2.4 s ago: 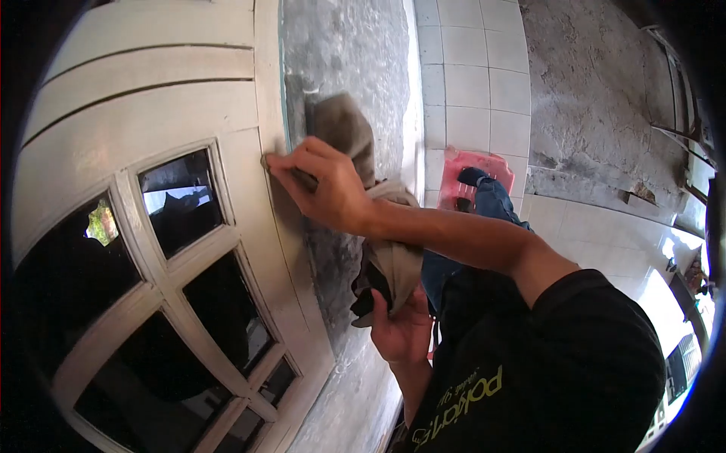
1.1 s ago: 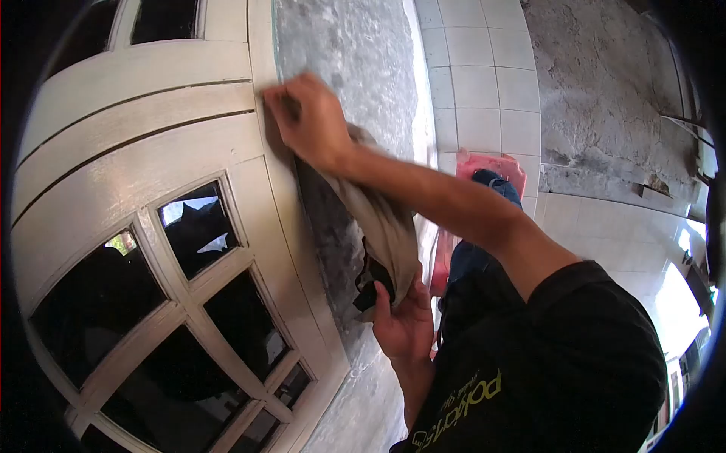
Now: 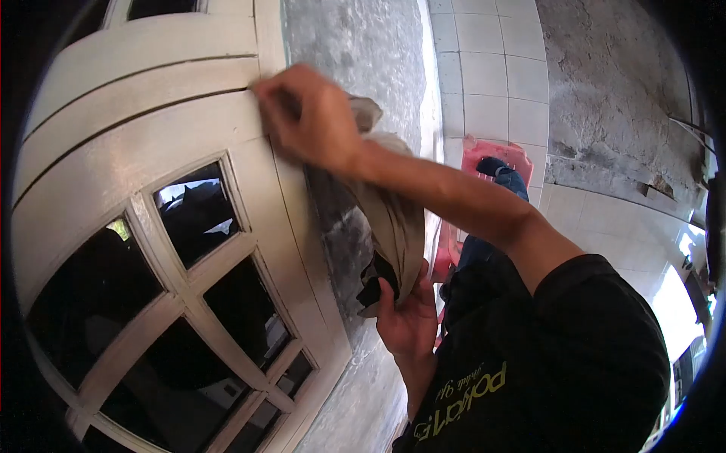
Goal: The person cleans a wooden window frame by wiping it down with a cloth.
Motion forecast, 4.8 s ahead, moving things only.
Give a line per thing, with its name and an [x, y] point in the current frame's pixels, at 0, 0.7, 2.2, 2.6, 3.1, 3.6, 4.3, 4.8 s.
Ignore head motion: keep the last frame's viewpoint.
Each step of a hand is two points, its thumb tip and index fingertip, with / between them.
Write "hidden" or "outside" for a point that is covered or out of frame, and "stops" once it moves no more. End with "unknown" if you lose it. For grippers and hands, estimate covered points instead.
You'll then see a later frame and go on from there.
grey-beige cleaning cloth: [390, 221] [385, 221] [389, 258] [368, 250] [355, 243] [375, 233] [387, 269] [356, 294]
left hand: [377, 288]/[388, 258] [373, 294]/[383, 265] [375, 308]/[387, 276] [358, 310]/[366, 275] [349, 318]/[356, 278] [354, 304]/[367, 267] [368, 309]/[378, 275] [359, 333]/[369, 298]
right hand: [268, 102]/[267, 94] [277, 105]/[274, 97] [225, 127]/[227, 115] [186, 142]/[182, 129] [192, 88]/[195, 82] [247, 77]/[249, 71] [223, 166]/[221, 154] [164, 167]/[157, 158]

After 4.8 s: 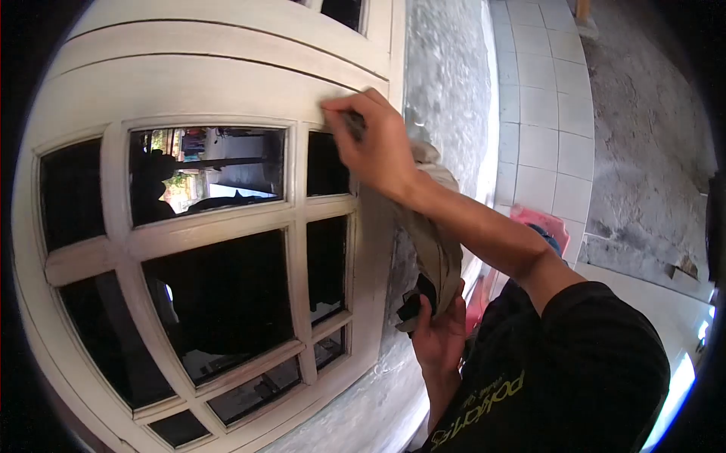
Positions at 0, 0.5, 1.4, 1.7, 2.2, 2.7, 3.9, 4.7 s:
grey-beige cleaning cloth: [433, 247] [399, 239] [361, 258] [313, 265] [319, 247] [272, 272] [180, 251] [218, 232]
left hand: [416, 300]/[430, 275] [397, 304]/[409, 272] [377, 328]/[397, 286] [342, 338]/[363, 287] [338, 337]/[357, 279] [339, 330]/[360, 279] [269, 324]/[295, 252] [306, 298]/[342, 221]
right hand: [335, 116]/[332, 108] [254, 95]/[258, 87] [221, 108]/[230, 90] [154, 105]/[159, 87] [171, 68]/[182, 51] [75, 136]/[78, 114] unknown

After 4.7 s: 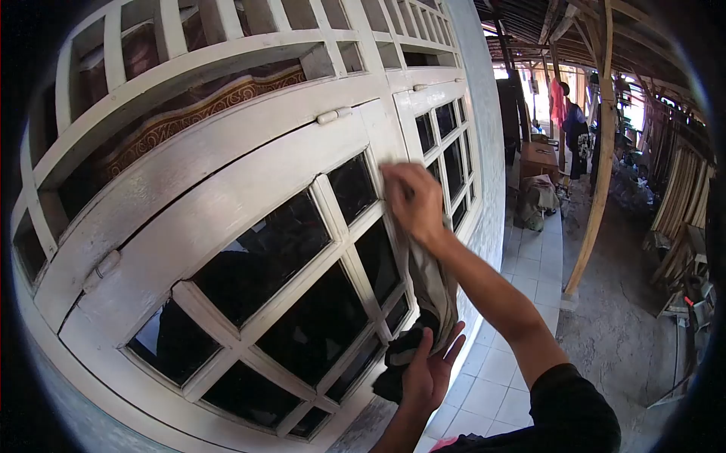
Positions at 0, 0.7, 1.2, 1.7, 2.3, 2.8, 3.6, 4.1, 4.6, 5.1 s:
grey-beige cleaning cloth: [430, 283] [431, 289] [427, 314] [419, 331] [395, 364] [387, 361] [391, 399] [399, 431] [390, 447] [384, 452]
left hand: [425, 329]/[439, 317] [429, 339]/[439, 328] [421, 360]/[432, 350] [420, 369]/[425, 354] [408, 391]/[417, 374] [392, 404]/[402, 386] [380, 424]/[393, 411] outside/[362, 452] outside outside
right hand: [393, 176]/[388, 166] [399, 180]/[396, 171] [403, 206]/[405, 201] [381, 226]/[382, 221] [333, 272]/[332, 265] [345, 252]/[338, 243] [354, 326]/[351, 316] [412, 379]/[413, 366] [421, 406]/[418, 397] [414, 423]/[424, 422]

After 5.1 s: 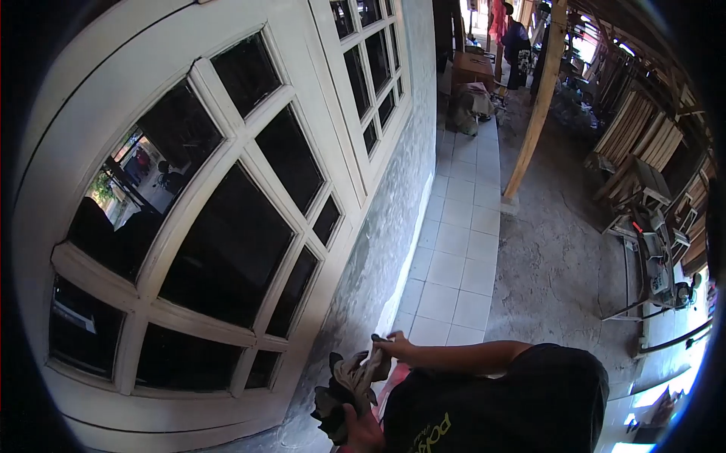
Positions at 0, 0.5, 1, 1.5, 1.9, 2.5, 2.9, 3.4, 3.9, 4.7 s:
grey-beige cleaning cloth: [352, 383] [353, 380] [357, 381] [361, 377] [369, 362] [390, 326] [386, 295] [353, 214] [325, 146] [340, 101]
left hand: [361, 406]/[345, 398] [365, 413]/[348, 405] [364, 414]/[351, 405] [354, 414]/[346, 398] [342, 412]/[337, 394] [380, 400]/[366, 388] [388, 360]/[377, 345] [356, 251]/[349, 233] [315, 173]/[327, 150] [302, 113]/[335, 95]
right hand: [373, 343]/[384, 340] [369, 334]/[365, 339] [374, 335]/[369, 346] [368, 337]/[361, 345] [382, 321]/[377, 311] [399, 303]/[407, 248] [369, 219]/[370, 204] [314, 119]/[313, 109] [286, 35]/[288, 22] [283, 9]/outside

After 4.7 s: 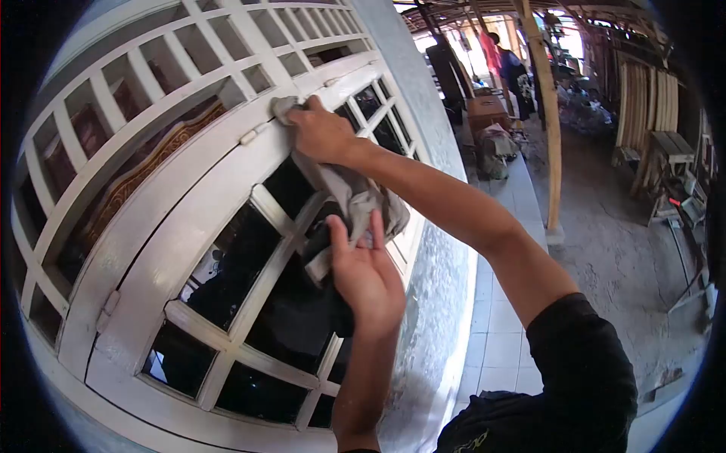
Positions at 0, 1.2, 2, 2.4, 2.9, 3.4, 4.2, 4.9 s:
grey-beige cleaning cloth: [354, 202] [333, 266] [331, 270] [321, 266] [314, 245] [328, 234] [326, 257] [306, 262]
left hand: [328, 220]/[347, 201] [306, 279]/[322, 249] [319, 284]/[329, 254] [320, 282]/[327, 259] [310, 260]/[324, 237] [316, 259]/[327, 235] [330, 264]/[338, 242] [307, 292]/[316, 273]
right hand: [300, 138]/[284, 127] [257, 190]/[240, 171] [254, 190]/[238, 180] [255, 177]/[243, 166] [246, 167]/[232, 154] [270, 129]/[263, 126] [253, 170]/[247, 166] [222, 179]/[227, 173]

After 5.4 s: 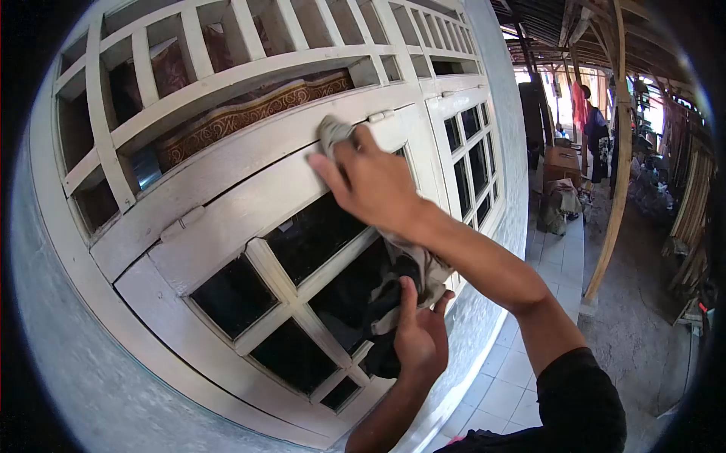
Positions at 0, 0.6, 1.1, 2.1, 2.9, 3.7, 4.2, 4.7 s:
grey-beige cleaning cloth: [408, 266] [407, 246] [408, 257] [405, 274] [394, 269] [394, 257] [410, 263] [400, 254]
left hand: [400, 283]/[415, 264] [394, 278]/[407, 254] [393, 285]/[407, 261] [382, 297]/[402, 272] [366, 311]/[386, 283] [365, 305]/[372, 277] [373, 299]/[394, 275] [364, 302]/[382, 280]
right hand: [320, 165]/[342, 160] [354, 144]/[349, 135] [341, 144]/[339, 137] [316, 154]/[317, 148] [343, 138]/[345, 129] [351, 131]/[352, 128] [337, 139]/[334, 134] [359, 134]/[358, 130]

